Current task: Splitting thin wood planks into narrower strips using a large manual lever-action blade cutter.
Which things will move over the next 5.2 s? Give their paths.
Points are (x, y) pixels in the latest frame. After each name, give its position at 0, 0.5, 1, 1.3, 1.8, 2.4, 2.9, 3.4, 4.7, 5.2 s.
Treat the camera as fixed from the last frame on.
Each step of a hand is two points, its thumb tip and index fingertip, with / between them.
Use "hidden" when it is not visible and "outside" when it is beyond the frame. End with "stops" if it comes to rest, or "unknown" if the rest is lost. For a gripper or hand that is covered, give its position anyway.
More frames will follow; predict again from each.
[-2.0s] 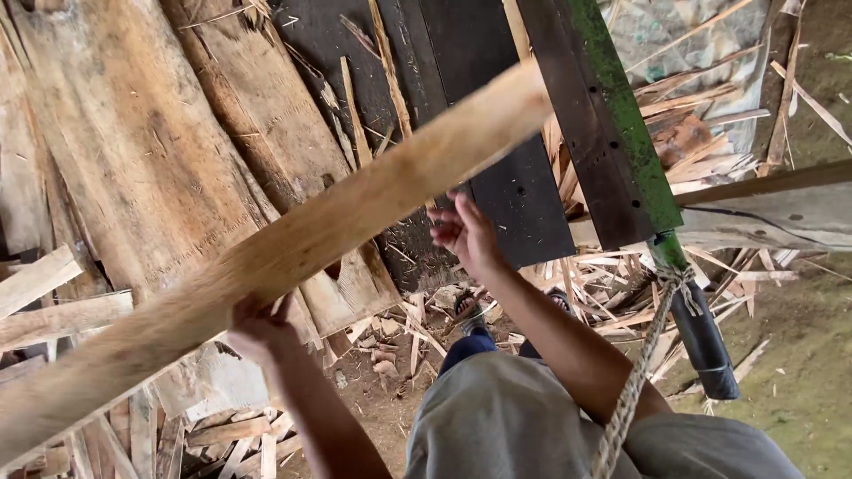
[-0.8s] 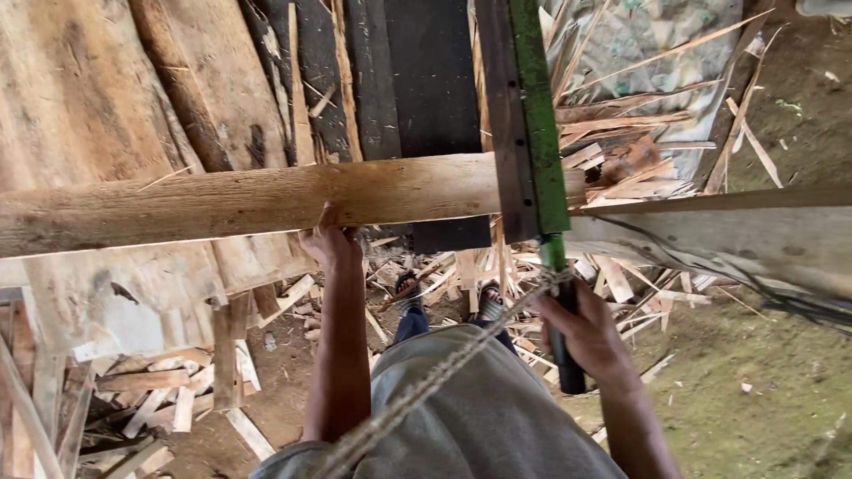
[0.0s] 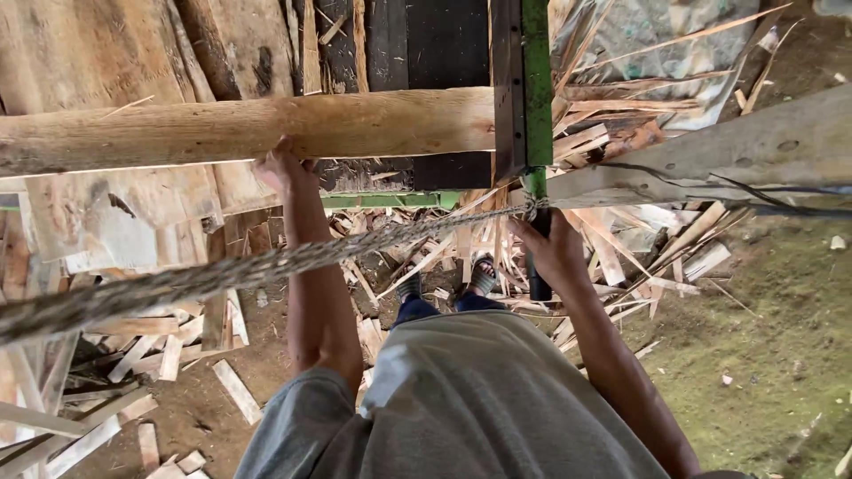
narrow wood plank: (260, 129) (260, 131) (246, 120) (272, 114) (235, 99) (379, 77) (428, 60) (453, 50) (459, 33) (460, 32)
green lever cutter blade: (524, 73) (560, 45) (515, 50) (572, 31) (534, 48) (525, 28) (522, 15) (524, 32) (515, 41) (520, 40)
left hand: (293, 140)/(284, 140) (291, 141)/(281, 140) (311, 149)/(298, 145) (312, 128)/(298, 123) (275, 100)/(260, 93) (340, 59)/(345, 50) (466, 233)/(454, 205) (461, 191)/(438, 157) (442, 131)/(426, 84) (444, 125)/(428, 82)
right hand: (516, 223)/(535, 228) (552, 226)/(579, 190) (519, 228)/(546, 193) (569, 220)/(594, 190) (536, 242)/(560, 213) (530, 242)/(556, 210) (527, 253)/(552, 220) (530, 249)/(546, 219) (519, 246)/(546, 211) (528, 245)/(554, 214)

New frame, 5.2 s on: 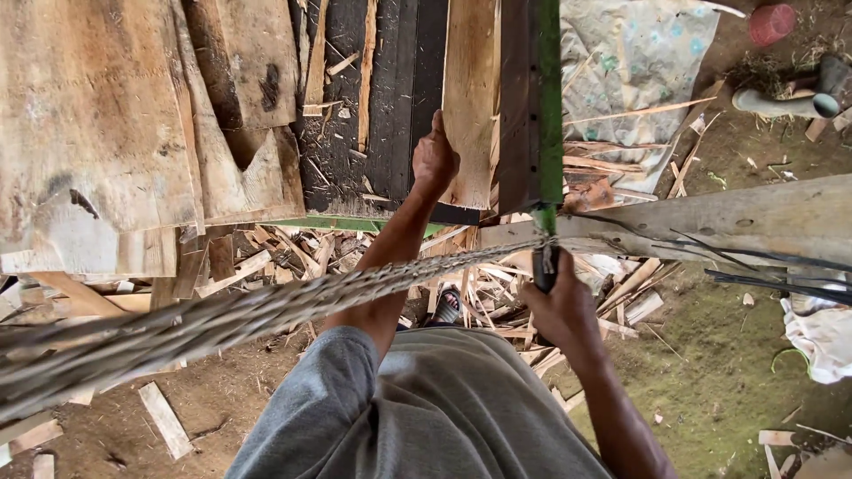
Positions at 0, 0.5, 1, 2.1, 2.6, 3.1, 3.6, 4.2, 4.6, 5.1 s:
narrow wood plank: (471, 67) (481, 52) (433, 38) (342, 124) (236, 87) (224, 112) (213, 91) (242, 107) (230, 111) (238, 76)
green lever cutter blade: (532, 87) (523, 94) (526, 65) (533, 75) (541, 79) (540, 92) (552, 91) (564, 95) (510, 110) (536, 80)
left hand: (443, 153)/(433, 108) (448, 153)/(435, 115) (391, 189)/(387, 186) (305, 156)/(299, 160) (292, 139)/(292, 134) (279, 69)/(305, 69) (185, 112)/(191, 107) (244, 124)/(227, 111) (254, 124)/(251, 120) (219, 78)/(218, 74)
right hand: (526, 287)/(551, 258) (491, 287)/(510, 272) (505, 289)/(527, 271) (517, 291)/(538, 269) (522, 285)/(540, 278) (533, 299)/(549, 275) (544, 287)/(559, 277) (564, 289)/(570, 265) (495, 286)/(516, 274) (529, 278)/(566, 257)

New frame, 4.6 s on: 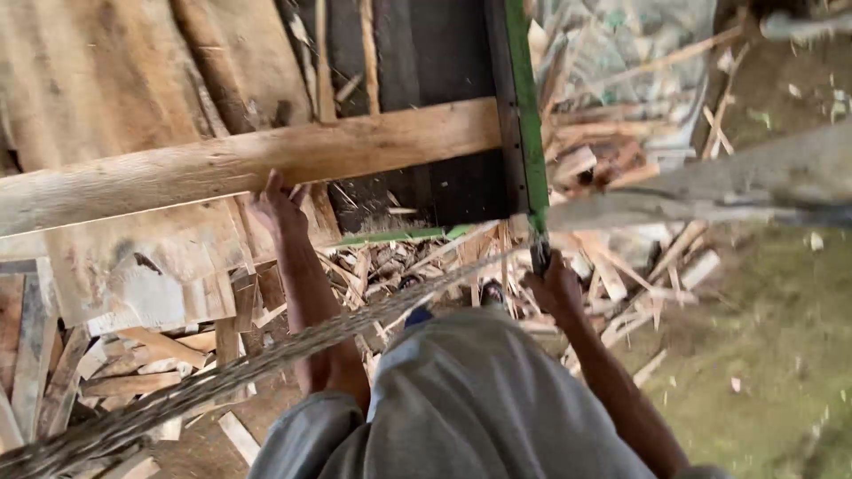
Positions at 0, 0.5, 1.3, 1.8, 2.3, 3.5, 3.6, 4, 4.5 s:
narrow wood plank: (253, 162) (254, 131) (393, 101) (441, 92) outside hidden hidden hidden hidden
green lever cutter blade: (516, 100) (539, 68) (542, 54) (538, 50) (556, 91) (517, 34) (511, 28) (512, 17) (525, 45)
wide notched wood sheet: (100, 93) (100, 93) (100, 93) (100, 93) (100, 93) (100, 93) (100, 93) (57, 215) (44, 149)
left hand: (276, 169)/(273, 165) (239, 138)/(238, 134) (463, 272)/(466, 263) (450, 277)/(453, 264) (457, 85)/(455, 74) (269, 263)/(261, 266) (255, 263)/(248, 270) (247, 267)/(233, 292) (232, 267)/(236, 267)
right hand: (534, 277)/(553, 261) (565, 267)/(601, 239) (563, 271)/(593, 247) (561, 274)/(599, 233) (556, 277)/(589, 237) (556, 281)/(596, 235) (558, 283)/(599, 235) (524, 279)/(584, 247) (483, 307)/(501, 284)

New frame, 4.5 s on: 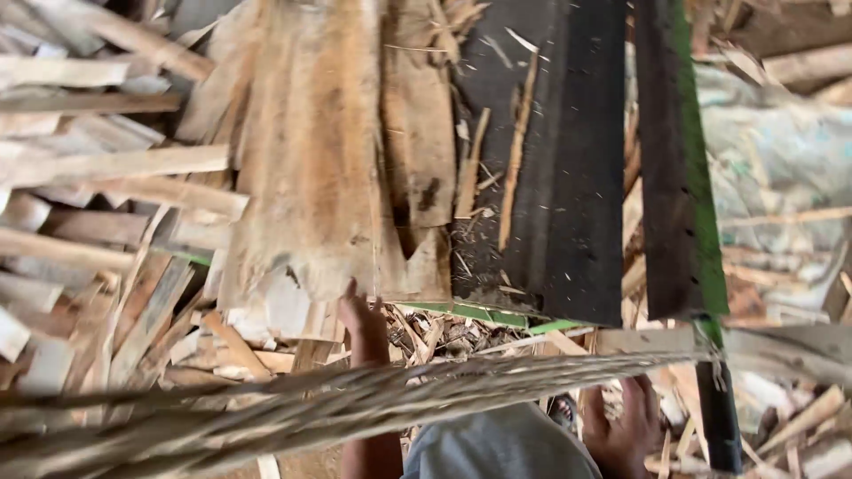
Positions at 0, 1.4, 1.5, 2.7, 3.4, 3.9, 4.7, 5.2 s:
wide notched wood sheet: (313, 153) (337, 168) (347, 166) (331, 157) (379, 137) (399, 103) (521, 139) (536, 146)
left hand: (353, 280)/(351, 282) (413, 287)/(414, 286) (424, 301)/(424, 295) (388, 286)/(382, 283) (387, 268)/(385, 261) (500, 249)/(495, 214) (472, 294)/(466, 282) (489, 280)/(482, 268)
right hand: (596, 380)/(620, 362) (438, 307)/(450, 273) (459, 293)/(467, 262) (433, 259)/(463, 223) (465, 221)/(485, 208) (475, 255)/(463, 248) (522, 263)/(534, 260) (558, 268)/(545, 260)

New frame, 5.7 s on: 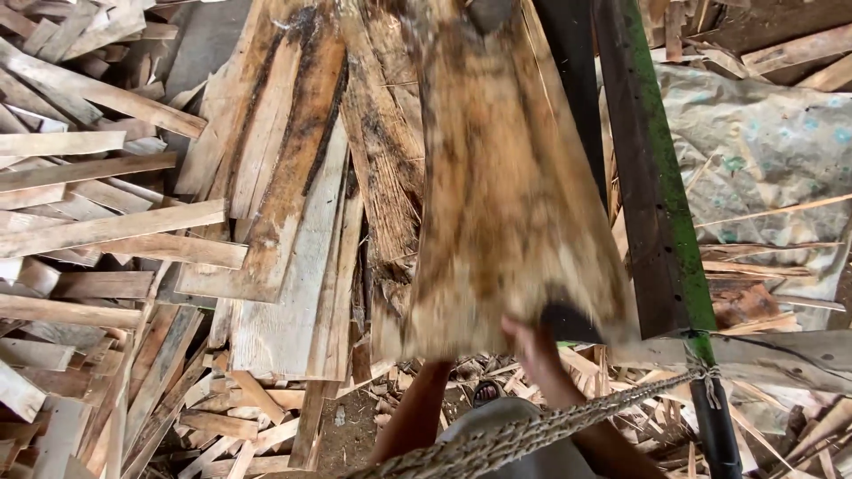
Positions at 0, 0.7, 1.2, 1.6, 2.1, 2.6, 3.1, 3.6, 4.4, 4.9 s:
green lever cutter blade: (652, 173) (652, 173) (652, 173) (652, 173) (653, 218) (653, 239) (647, 237) (643, 229) (654, 227) (620, 223)
wide notched wood sheet: (506, 186) (485, 189) (491, 191) (508, 204) (506, 204) (503, 227) (505, 220) (513, 222) (525, 208) (512, 197)
left hand: (473, 291)/(451, 269) (421, 332)/(446, 335) (429, 338)/(437, 329) (433, 337)/(432, 331) (440, 353)/(455, 352) (435, 387)/(451, 382) (462, 377)/(462, 379) (480, 377)/(477, 366) (476, 349)/(484, 342) (483, 324)/(474, 318)
right hand: (501, 316)/(501, 309) (480, 320)/(488, 314) (486, 355)/(478, 342) (575, 408)/(568, 416) (690, 408)/(664, 386) (697, 445)/(698, 419) (695, 448)/(698, 419) (688, 443)/(693, 417) (705, 451)/(715, 427) (660, 440)/(676, 413)

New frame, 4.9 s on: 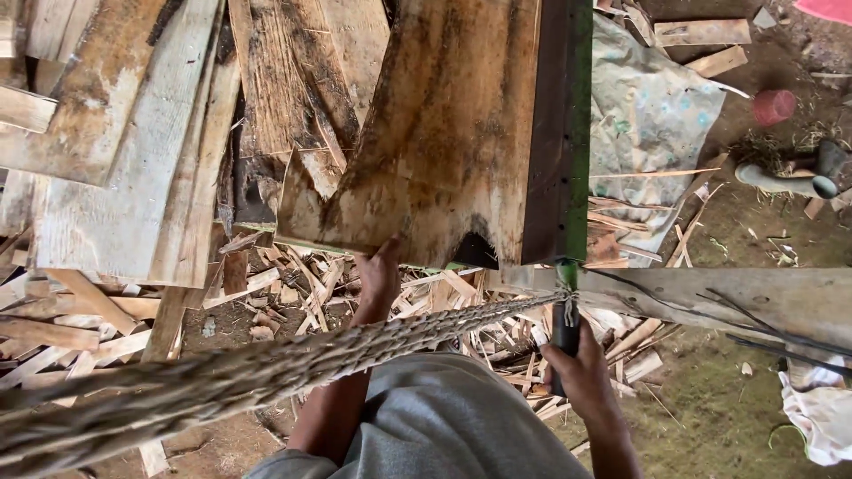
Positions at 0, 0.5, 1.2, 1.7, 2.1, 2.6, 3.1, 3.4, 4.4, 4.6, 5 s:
green lever cutter blade: (562, 126) (564, 132) (575, 125) (538, 129) (574, 123) (577, 134) (580, 134) (574, 134) (573, 127) stops
wide notched wood sheet: (446, 106) (455, 79) (449, 78) (448, 66) (452, 67) (456, 121) (464, 123) (451, 130) (440, 129) (437, 129) (397, 110)
left hand: (398, 240)/(390, 234) (403, 201)/(409, 195) (401, 196)/(393, 184) (391, 196)/(386, 195) (381, 186)/(383, 185) (386, 270)/(382, 267) (389, 251)/(382, 249) (353, 269)/(352, 266) (341, 290)/(345, 293) (328, 282)/(336, 286) (285, 259)/(257, 250)
right hand: (546, 346)/(561, 325) (544, 346)/(561, 325) (558, 336)/(577, 323) (505, 329)/(517, 325) (550, 339)/(558, 339) (543, 344)/(556, 331) (538, 346)/(552, 327) (533, 352)/(542, 334) (550, 342)/(556, 325) stops

